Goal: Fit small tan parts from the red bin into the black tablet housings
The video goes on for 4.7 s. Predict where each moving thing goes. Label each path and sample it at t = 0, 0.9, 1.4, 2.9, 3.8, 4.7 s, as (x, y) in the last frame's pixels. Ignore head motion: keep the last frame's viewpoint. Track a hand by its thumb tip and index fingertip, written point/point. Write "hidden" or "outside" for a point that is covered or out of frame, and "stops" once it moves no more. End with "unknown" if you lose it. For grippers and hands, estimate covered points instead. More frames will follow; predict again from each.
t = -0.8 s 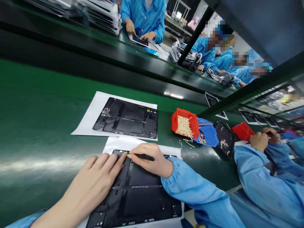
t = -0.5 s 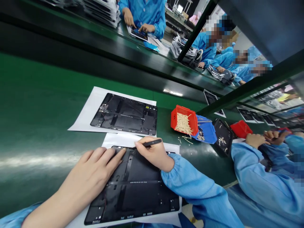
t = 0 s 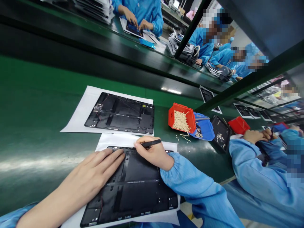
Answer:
black tweezers: (149, 144) (150, 141) (148, 143) (143, 166) (154, 144) (153, 144)
left hand: (107, 168)/(123, 156) (104, 167)/(124, 153) (107, 166)/(126, 151) (115, 162)/(127, 153) (113, 161)/(130, 149) (113, 162)/(132, 150)
right hand: (134, 144)/(134, 148) (133, 143)/(133, 145) (133, 143)/(131, 145) (131, 155)/(128, 157) (139, 145)/(136, 147) (139, 144)/(136, 146)

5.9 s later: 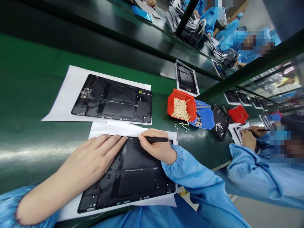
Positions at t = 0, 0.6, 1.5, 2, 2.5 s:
black tweezers: (155, 139) (152, 143) (148, 143) (145, 144) (141, 142)
left hand: (111, 151)/(125, 138) (106, 154)/(120, 142) (105, 152)/(119, 143) (111, 144)/(117, 134) (116, 139)/(119, 138)
right hand: (138, 136)/(137, 141) (135, 139)/(133, 142) (130, 141)/(130, 143) (125, 143)/(124, 143) (123, 141)/(124, 143)

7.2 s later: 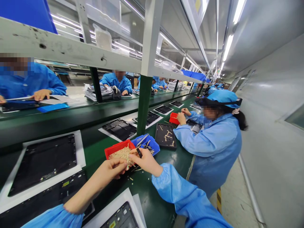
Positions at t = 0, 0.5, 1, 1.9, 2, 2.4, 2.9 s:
black tweezers: (139, 153) (137, 157) (132, 164) (138, 157) (137, 159) (134, 168) (152, 149)
left hand: (131, 162)/(126, 171) (129, 160)/(126, 164) (127, 160)/(125, 163) (126, 164)/(121, 173) (125, 163)/(122, 167) (125, 163)/(128, 164) (121, 152)/(119, 155)
right hand: (129, 157)/(128, 159) (130, 158)/(129, 160) (127, 162)/(124, 163) (128, 162)/(129, 165) (128, 161)/(129, 165) (129, 163)/(125, 167) (146, 144)/(144, 148)

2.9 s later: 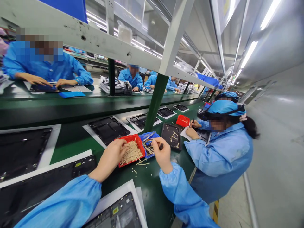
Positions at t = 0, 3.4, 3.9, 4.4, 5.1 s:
black tweezers: (159, 146) (151, 154) (157, 158) (106, 195) (72, 226)
black tablet housing: (142, 120) hidden hidden outside outside
white protective sheet: (142, 122) hidden hidden outside outside
right hand: (154, 140)/(151, 144) (145, 150)/(142, 155) (161, 148)/(159, 152) (74, 227)/(87, 219) outside

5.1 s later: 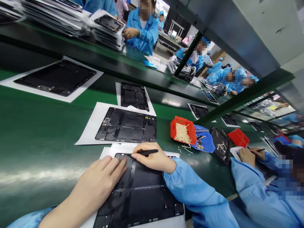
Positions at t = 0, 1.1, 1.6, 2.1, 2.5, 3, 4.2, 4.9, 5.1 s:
black tweezers: (147, 152) (143, 158) (155, 152) (154, 152) (154, 150) (153, 150) (153, 157) (157, 151) (157, 151)
left hand: (117, 167)/(123, 160) (112, 168)/(126, 157) (112, 173)/(129, 162) (114, 173)/(130, 161) (113, 173)/(130, 159) (118, 170)/(137, 155) (121, 169)/(135, 157) stops
right hand: (131, 155)/(132, 157) (128, 158)/(129, 160) (140, 151)/(140, 157) (139, 151)/(138, 155) (140, 151)/(138, 153) (140, 151)/(137, 153) (140, 154)/(139, 158) (144, 151)/(142, 155) (144, 151)/(142, 155)

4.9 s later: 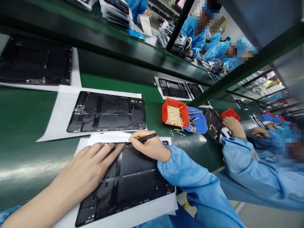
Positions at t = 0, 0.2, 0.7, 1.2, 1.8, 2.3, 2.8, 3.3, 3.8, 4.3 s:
black tweezers: (146, 137) (145, 138) (141, 148) (142, 147) (150, 142) (145, 148) (147, 147) (138, 145) stops
left hand: (104, 161)/(123, 145) (104, 159)/(124, 144) (106, 158)/(124, 144) (108, 157)/(123, 144) (109, 157)/(123, 146) (108, 157)/(121, 146) (110, 152)/(116, 143) (114, 145)/(117, 142) (109, 144)/(116, 144) (109, 144)/(116, 145)
right hand: (130, 139)/(128, 143) (130, 139)/(128, 143) (128, 145)/(126, 149) (129, 143)/(127, 147) (133, 141)/(133, 145) (130, 145)/(128, 148) (130, 145)/(130, 148) (121, 145)/(121, 148) stops

